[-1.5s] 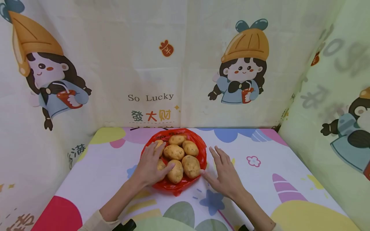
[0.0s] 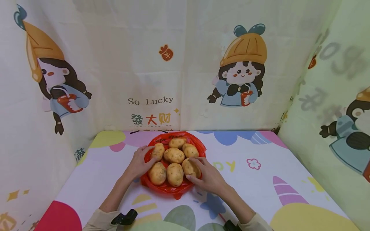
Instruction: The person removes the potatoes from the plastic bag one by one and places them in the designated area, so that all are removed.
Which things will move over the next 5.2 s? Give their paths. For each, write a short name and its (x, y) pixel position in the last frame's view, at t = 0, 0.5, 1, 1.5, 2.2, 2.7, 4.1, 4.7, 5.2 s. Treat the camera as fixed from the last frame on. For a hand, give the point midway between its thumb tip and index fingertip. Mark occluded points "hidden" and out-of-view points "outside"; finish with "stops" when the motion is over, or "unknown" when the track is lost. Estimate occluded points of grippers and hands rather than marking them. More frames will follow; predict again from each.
yellow potato: (191, 168) (191, 168) (191, 168) (192, 167) (196, 165) (202, 161) (220, 152) (217, 150) (216, 152)
right hand: (187, 170) (187, 170) (188, 170) (188, 170) (193, 167) (202, 162) (221, 152) (216, 150) (217, 151)

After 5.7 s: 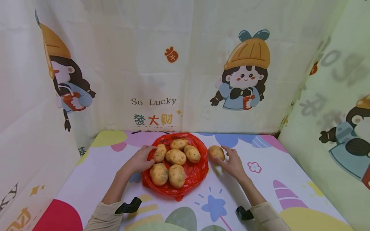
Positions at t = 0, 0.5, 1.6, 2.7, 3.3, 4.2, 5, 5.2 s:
oblong yellow potato: (192, 154) (192, 154) (192, 154) (192, 154) (192, 154) (193, 153) (197, 152) (200, 151)
right hand: (219, 153) (219, 152) (203, 149) (189, 158) (191, 157) (193, 156) (199, 155) (202, 154)

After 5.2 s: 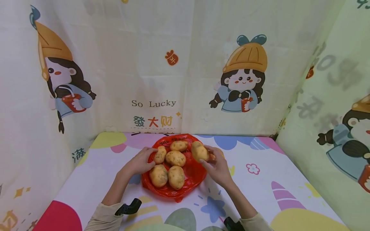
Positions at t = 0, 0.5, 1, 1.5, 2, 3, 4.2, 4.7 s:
oblong yellow potato: (199, 152) (208, 151) (217, 151) (226, 151) (233, 152) (233, 157) (237, 158) (236, 157)
right hand: (202, 155) (211, 154) (221, 153) (231, 152) (238, 153) (239, 157) (242, 157) (235, 155)

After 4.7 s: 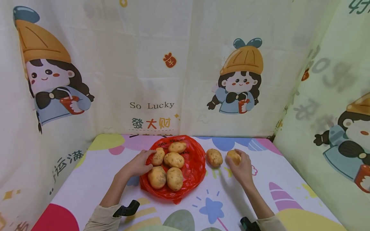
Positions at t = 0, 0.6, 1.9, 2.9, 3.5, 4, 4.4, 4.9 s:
right hand: (233, 156) (222, 155) (196, 163) (182, 166) (177, 171) (173, 176) (170, 179) (169, 181)

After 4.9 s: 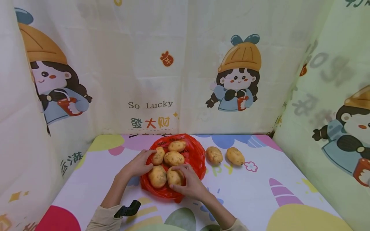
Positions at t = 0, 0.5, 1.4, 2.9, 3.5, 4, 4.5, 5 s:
yellow potato: (175, 178) (176, 177) (182, 172) (196, 167) (204, 168) (211, 168) (218, 168) (227, 168)
right hand: (170, 180) (172, 178) (180, 174) (196, 169) (204, 170) (211, 170) (219, 171) (229, 169)

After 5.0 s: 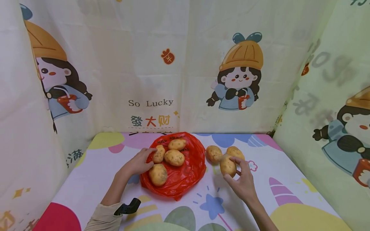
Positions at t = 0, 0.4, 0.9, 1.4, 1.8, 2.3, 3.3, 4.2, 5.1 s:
yellow potato: (228, 167) (235, 164) (243, 162) (248, 160) (251, 160) (255, 160) (255, 158) (254, 158) (252, 157)
right hand: (229, 168) (236, 166) (246, 164) (251, 162) (253, 162) (254, 161) (255, 159) stops

